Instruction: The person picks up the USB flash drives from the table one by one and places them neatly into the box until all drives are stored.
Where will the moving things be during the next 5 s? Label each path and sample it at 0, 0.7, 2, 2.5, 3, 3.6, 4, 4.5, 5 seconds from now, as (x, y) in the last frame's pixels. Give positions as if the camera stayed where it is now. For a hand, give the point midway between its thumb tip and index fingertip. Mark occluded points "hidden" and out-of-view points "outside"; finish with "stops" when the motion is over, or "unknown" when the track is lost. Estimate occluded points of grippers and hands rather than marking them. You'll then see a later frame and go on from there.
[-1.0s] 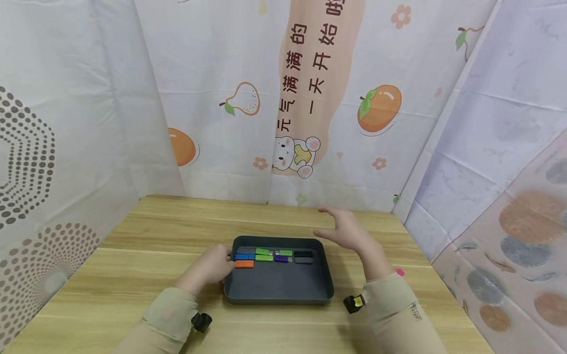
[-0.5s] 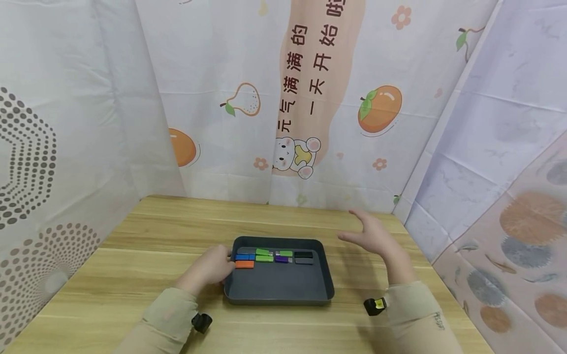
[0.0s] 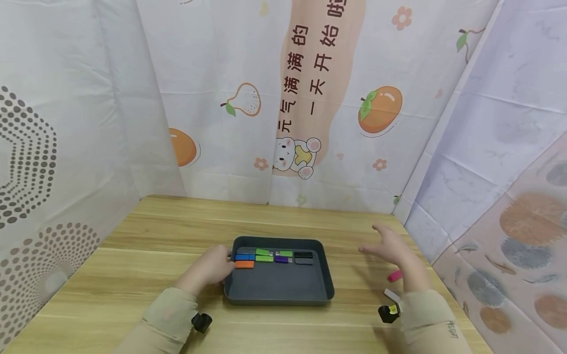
pink USB flash drive: (395, 276) (395, 276) hidden hidden hidden (390, 270) (389, 269) (388, 260) (388, 250)
right hand: (366, 238) (387, 262) (399, 283) unknown

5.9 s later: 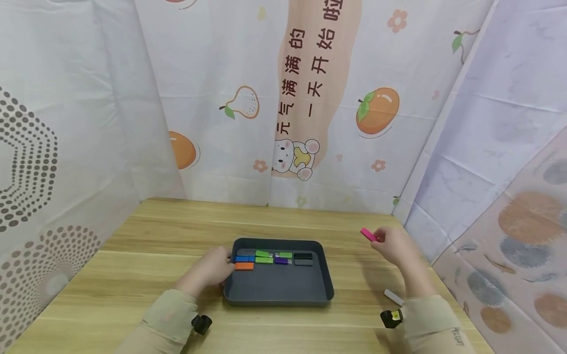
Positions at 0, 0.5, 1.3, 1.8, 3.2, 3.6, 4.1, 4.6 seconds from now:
pink USB flash drive: (369, 235) (353, 232) (331, 231) (317, 233) (282, 242) (277, 245) (270, 254) (264, 260)
right hand: (373, 244) (357, 241) (335, 240) (321, 241) (285, 249) (280, 253) (271, 260) (267, 266)

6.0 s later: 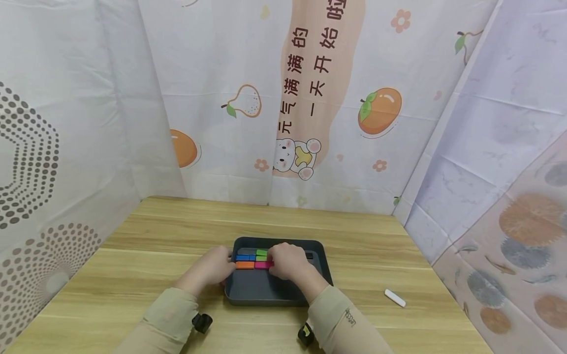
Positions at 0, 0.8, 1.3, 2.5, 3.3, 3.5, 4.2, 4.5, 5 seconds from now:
right hand: (267, 269) (272, 257) (283, 247) (328, 245) (355, 260) (364, 266) (385, 284) (393, 291) (403, 302)

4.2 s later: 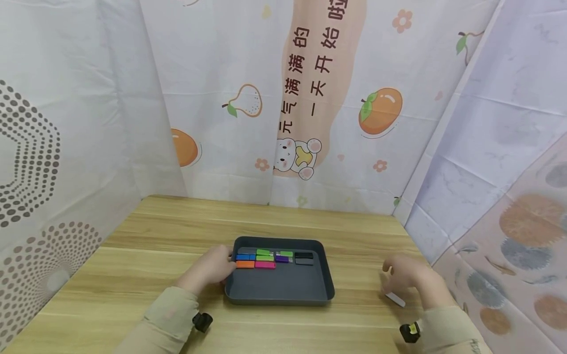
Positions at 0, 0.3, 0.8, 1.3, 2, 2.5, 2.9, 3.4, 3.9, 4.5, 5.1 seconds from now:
white USB flash drive: (396, 299) (396, 299) (393, 297) (393, 297) (390, 294) (388, 291) (383, 283) (378, 269) (372, 260) (357, 254) (333, 249)
right hand: (384, 284) (393, 291) (402, 302) (403, 303) (401, 301) (398, 301) (391, 293) (384, 279) (376, 269) (361, 263) (336, 258)

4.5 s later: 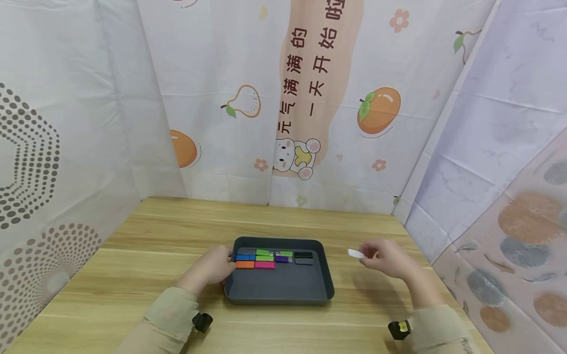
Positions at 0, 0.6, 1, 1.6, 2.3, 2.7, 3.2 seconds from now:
white USB flash drive: (356, 254) (333, 248) (319, 247) (310, 244) (299, 246) (291, 252) (285, 260)
right hand: (361, 262) (336, 257) (324, 255) (315, 252) (304, 252) (297, 258) (292, 265)

